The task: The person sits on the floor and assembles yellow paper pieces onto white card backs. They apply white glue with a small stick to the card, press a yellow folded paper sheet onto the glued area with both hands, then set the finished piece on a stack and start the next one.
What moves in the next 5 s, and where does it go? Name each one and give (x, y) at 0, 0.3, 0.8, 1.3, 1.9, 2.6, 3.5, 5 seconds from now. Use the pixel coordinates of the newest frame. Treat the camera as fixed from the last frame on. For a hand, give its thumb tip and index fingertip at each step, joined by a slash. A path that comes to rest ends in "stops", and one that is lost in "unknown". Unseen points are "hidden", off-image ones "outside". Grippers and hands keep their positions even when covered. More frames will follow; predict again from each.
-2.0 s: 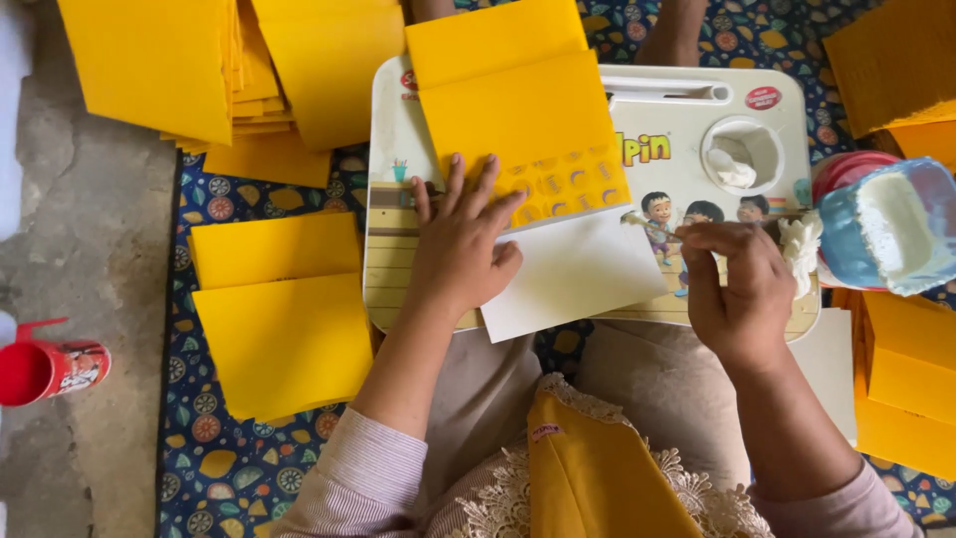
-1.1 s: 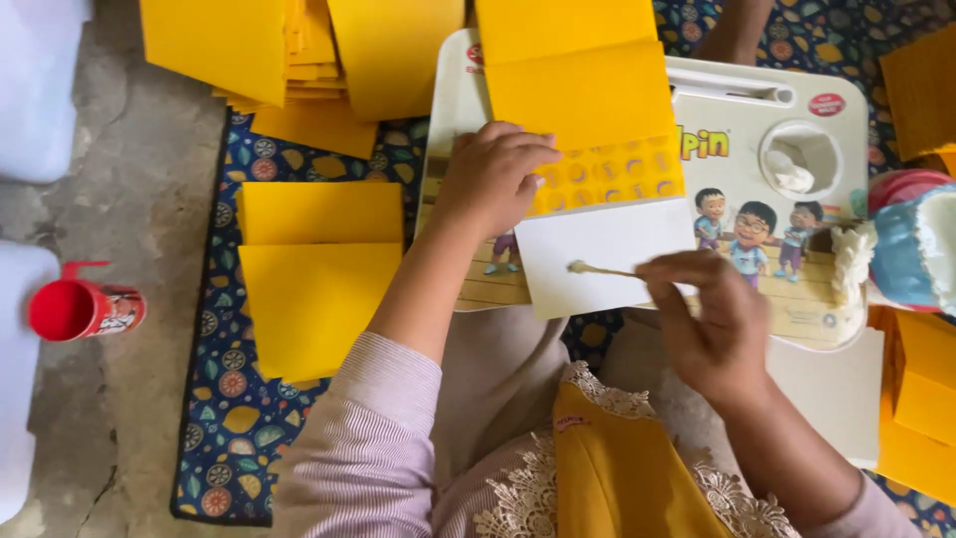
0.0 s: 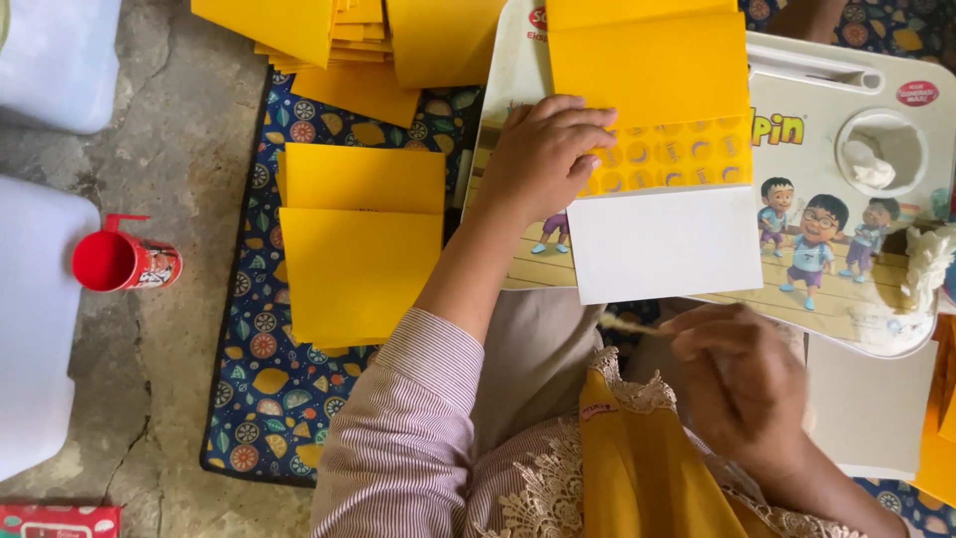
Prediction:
small wooden glue stick: (644, 329) (612, 231) (666, 330) (654, 290) (844, 281) outside (792, 285) (695, 288)
left hand: (591, 155)/(606, 144) (593, 155)/(608, 141) (617, 220)/(615, 136) (619, 220)/(615, 132) (607, 213)/(605, 135) (602, 222)/(600, 146) (615, 208)/(619, 136) (618, 214)/(615, 140)
right hand: (678, 344)/(688, 343) (637, 253)/(642, 250) (717, 354)/(734, 343) (698, 298)/(719, 288) outside outside (860, 298)/(887, 290) (730, 301)/(736, 292)

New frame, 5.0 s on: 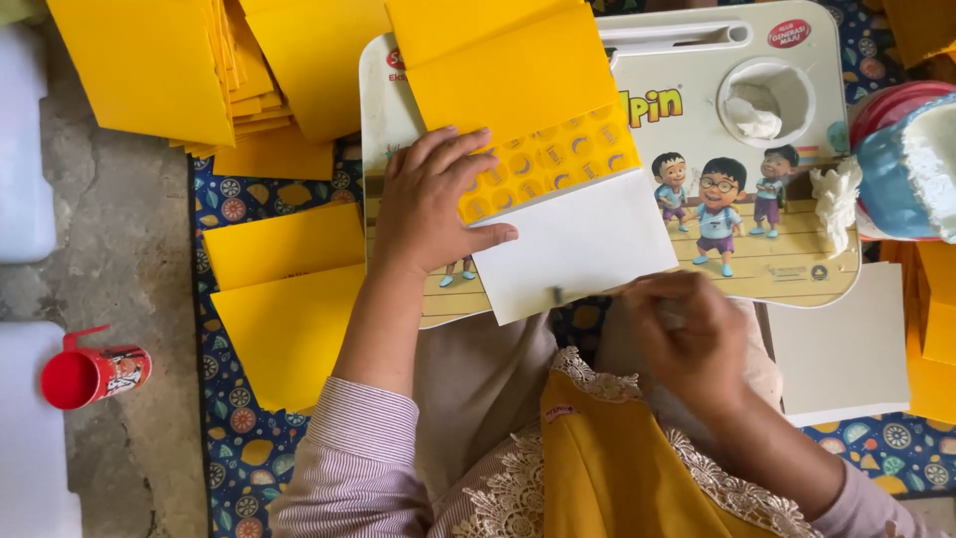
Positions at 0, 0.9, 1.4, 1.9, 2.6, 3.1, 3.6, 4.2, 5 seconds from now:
small wooden glue stick: (597, 291) (634, 280) (470, 351) (540, 274) (520, 332) (932, 174) outside outside outside
left hand: (514, 235)/(494, 165) (514, 236)/(490, 162) (511, 232)/(494, 165) (486, 185)/(497, 161) (481, 178)/(488, 163) (478, 191)/(482, 162) (474, 200)/(482, 169) stops
right hand: (633, 296)/(634, 288) (636, 284)/(636, 290) (462, 364)/(457, 364) (586, 290)/(578, 290) (554, 379)/(544, 371) outside outside outside outside

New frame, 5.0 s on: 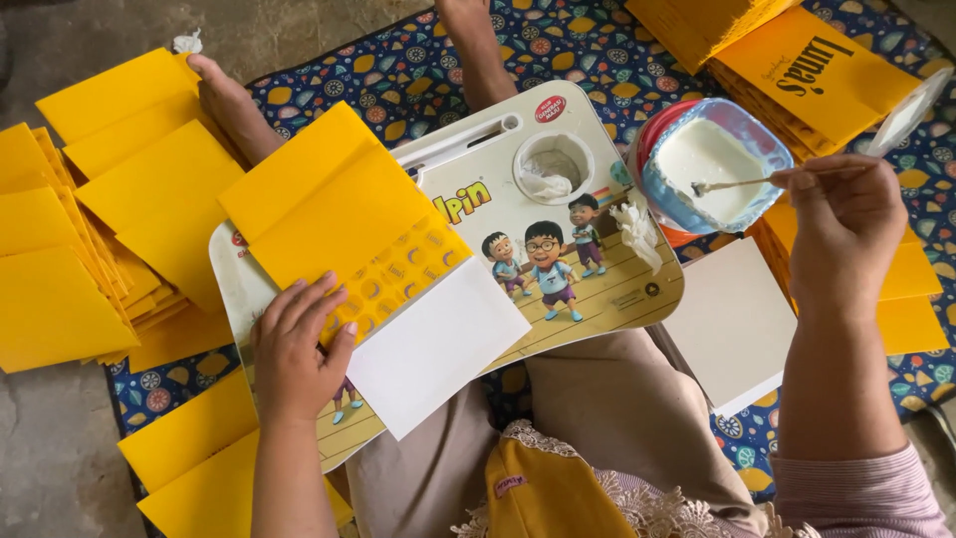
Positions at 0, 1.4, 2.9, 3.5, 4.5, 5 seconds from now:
small wooden glue stick: (739, 182) (503, 321) (515, 327) (340, 408) (407, 402) (356, 349)
right hand: (798, 172)/(821, 169) (519, 295)/(519, 302) (548, 328)/(534, 329) (365, 404)/(355, 416) (428, 380)/(424, 368) (379, 327)/(384, 319)

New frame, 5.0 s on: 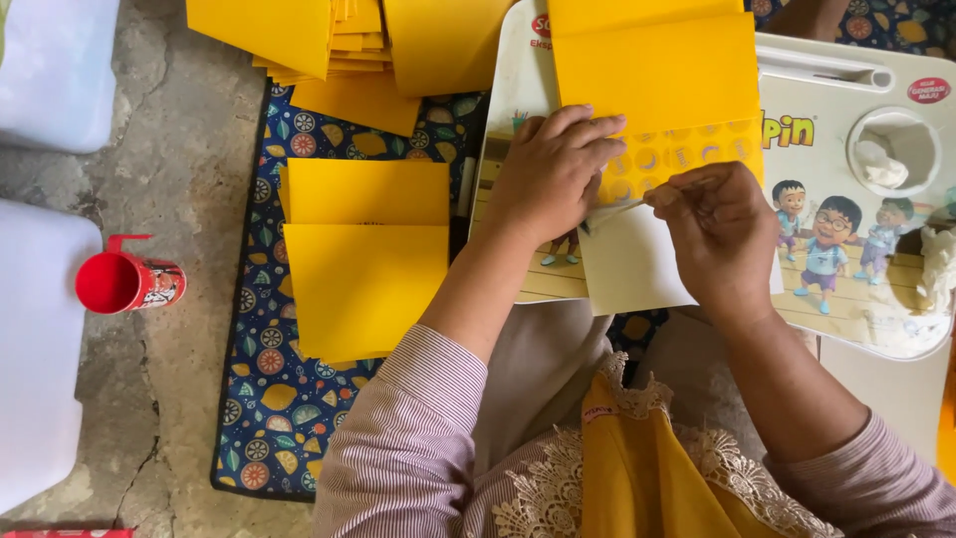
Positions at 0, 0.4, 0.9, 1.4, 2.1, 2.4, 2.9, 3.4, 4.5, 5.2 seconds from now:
yellow folded paper with white card flap: (662, 126) (662, 126) (662, 126) (662, 126) (662, 126) (662, 126) (662, 126) (662, 126) (680, 90) (693, 61)
small wooden glue stick: (621, 208) (632, 316) (640, 250) (652, 375) (760, 298) (801, 308) outside outside outside outside
left hand: (597, 170)/(616, 146) (599, 167)/(619, 145) (601, 166)/(621, 145) (602, 166)/(622, 145) (600, 163)/(623, 143) (599, 163)/(622, 141) (599, 177)/(622, 153) (606, 176)/(624, 156) (603, 151)/(621, 135) (603, 171)/(607, 76)
right hand: (664, 197)/(683, 192) (663, 340)/(672, 340) (669, 279)/(670, 276) (685, 412)/(684, 399) (817, 323)/(842, 320) (861, 341)/(890, 341) outside outside (664, 285)/(670, 243) (649, 281)/(643, 182)

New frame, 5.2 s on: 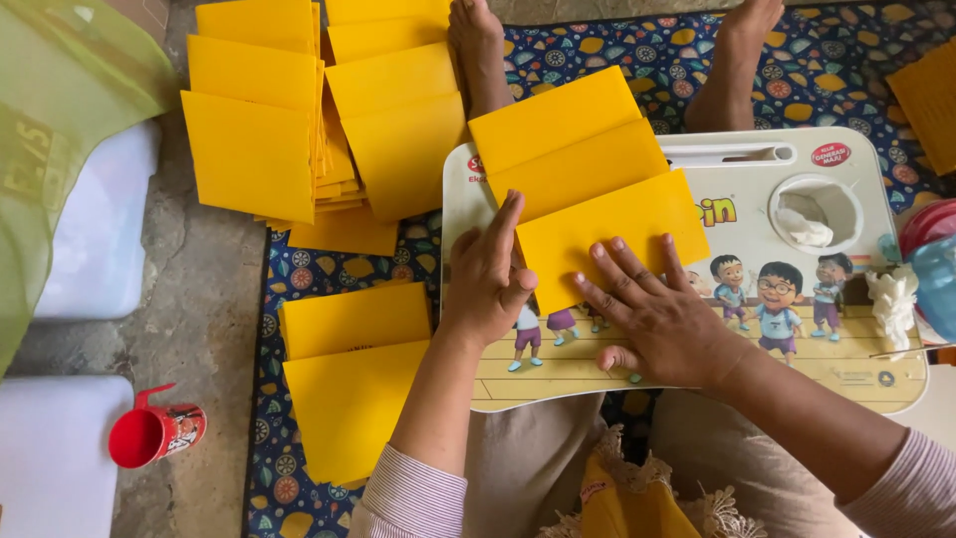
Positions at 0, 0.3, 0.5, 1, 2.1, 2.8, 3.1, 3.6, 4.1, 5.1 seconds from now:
small white tissue wad: (804, 229) (804, 229) (804, 229) (804, 229) (667, 254) (627, 186) (549, 221) hidden hidden (685, 182)
left hand: (527, 285)/(524, 200) (538, 282)/(527, 200) (575, 282)/(543, 218) (573, 296)/(558, 246) (566, 290)/(560, 243) (566, 292)/(527, 225) (572, 292)/(498, 214) (498, 269)/(426, 220) (511, 271)/(456, 216) (558, 281)/(532, 233)
right hand: (598, 367)/(575, 279) (594, 362)/(571, 277) (587, 352)/(568, 279) (607, 281)/(618, 203) (679, 263)/(672, 253) (637, 187)/(636, 186) (559, 223)/(558, 222) (525, 277)/(527, 282) (519, 247)/(525, 252) (681, 171)/(682, 170)

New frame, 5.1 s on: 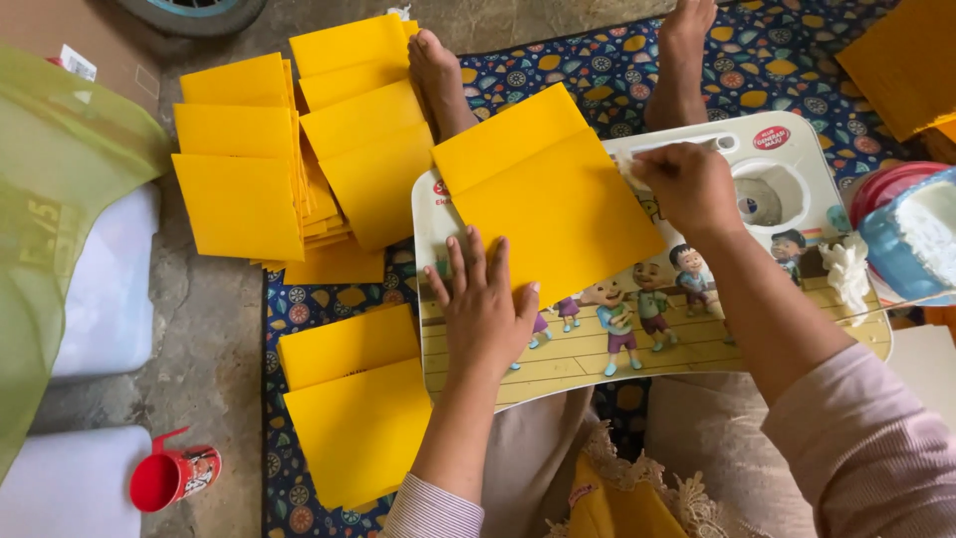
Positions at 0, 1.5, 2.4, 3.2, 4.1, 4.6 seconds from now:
small white tissue wad: (639, 176) (748, 204) stops
left hand: (530, 284)/(502, 241) (533, 288)/(501, 240) (535, 289)/(504, 242) (531, 294)/(499, 266) (534, 288)/(499, 242) (526, 283)/(472, 233)
right hand: (638, 167)/(639, 165) (749, 221)/(765, 214) (510, 214)/(512, 141) (477, 261)/(466, 187) (699, 105)/(625, 78) (552, 265)/(545, 185)

